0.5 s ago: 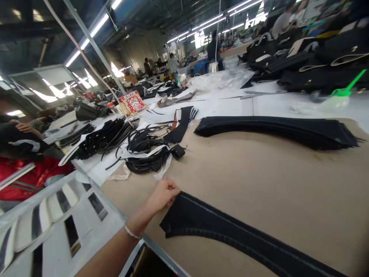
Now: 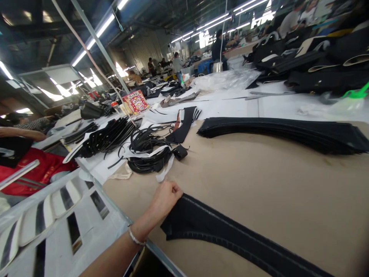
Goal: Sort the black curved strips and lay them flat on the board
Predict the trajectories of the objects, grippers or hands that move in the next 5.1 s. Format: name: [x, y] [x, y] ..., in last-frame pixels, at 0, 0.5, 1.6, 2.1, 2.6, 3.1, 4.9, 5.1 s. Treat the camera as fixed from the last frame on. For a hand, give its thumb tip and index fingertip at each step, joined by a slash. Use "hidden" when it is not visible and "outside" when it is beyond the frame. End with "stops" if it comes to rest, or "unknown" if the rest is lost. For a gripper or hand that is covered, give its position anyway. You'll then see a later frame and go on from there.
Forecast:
black curved fabric panel: [248, 240] [256, 249] [265, 254] [266, 255] [254, 244] [246, 242] [273, 269] [249, 254]
thin black strip: [251, 229] [264, 238] [289, 253] [288, 253] [267, 239] [255, 237] [279, 269] [251, 250]
left hand: [178, 192]/[178, 196] [182, 189]/[178, 187] [228, 235]/[257, 237] [229, 237]/[257, 239] [238, 246]/[252, 237] [223, 232]/[236, 229] [222, 256]/[233, 252] [179, 203]/[187, 198]

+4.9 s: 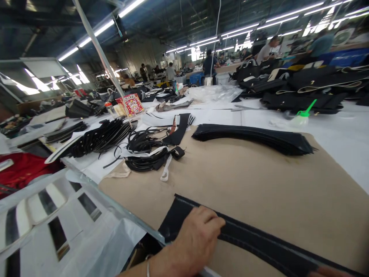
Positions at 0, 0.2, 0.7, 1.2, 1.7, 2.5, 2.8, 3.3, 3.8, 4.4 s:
black curved fabric panel: [254, 242] [236, 233] [234, 232] [236, 231] [237, 232] [245, 236] [254, 237] [247, 232] [241, 227] [238, 226]
thin black strip: [257, 230] [238, 222] [236, 221] [239, 222] [240, 222] [248, 226] [258, 228] hidden hidden hidden
left hand: [217, 229]/[225, 225] [181, 194]/[188, 190] [176, 194]/[181, 197] [179, 194]/[183, 197] [180, 204]/[183, 200] [179, 207]/[191, 199] [181, 210]/[195, 202] [185, 210]/[199, 206] [197, 213]/[210, 210] [210, 219]/[226, 214]

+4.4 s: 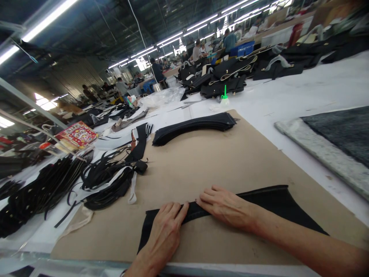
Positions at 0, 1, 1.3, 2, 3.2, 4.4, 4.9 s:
black curved fabric panel: [199, 209] [206, 205] [208, 204] [203, 202] [207, 202] [214, 206] [186, 157]
left hand: [177, 217]/[189, 204] [196, 215]/[211, 201] [198, 212]/[213, 200] [212, 208]/[229, 195] [228, 204]/[242, 191] [184, 236]/[186, 212] unknown
right hand: [206, 208]/[200, 206] [227, 201]/[226, 202] [233, 198]/[232, 199] [250, 195]/[244, 194] [290, 198]/[258, 182] [253, 218]/[243, 189] [243, 157]/[238, 146]

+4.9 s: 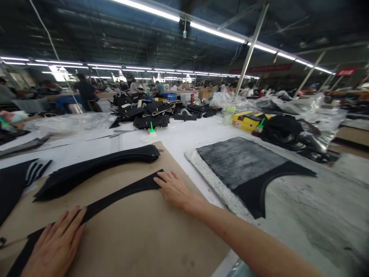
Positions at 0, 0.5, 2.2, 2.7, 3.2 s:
black curved fabric panel: [107, 201] [119, 191] stops
black curved fabric panel: [265, 178] [265, 178] [279, 174] [275, 181] [269, 193]
right hand: [160, 190]/[156, 180] [261, 196]/[265, 188] [289, 173]/[286, 173] unknown

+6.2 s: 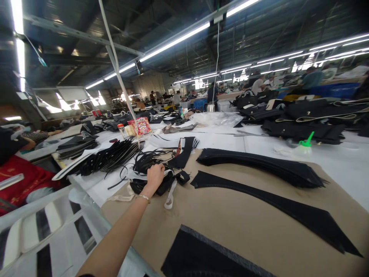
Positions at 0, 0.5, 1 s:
thin black strip: hidden [174, 155] [252, 221]
left hand: [163, 168]/[164, 170] [180, 161]/[178, 161] [237, 209]/[241, 213]

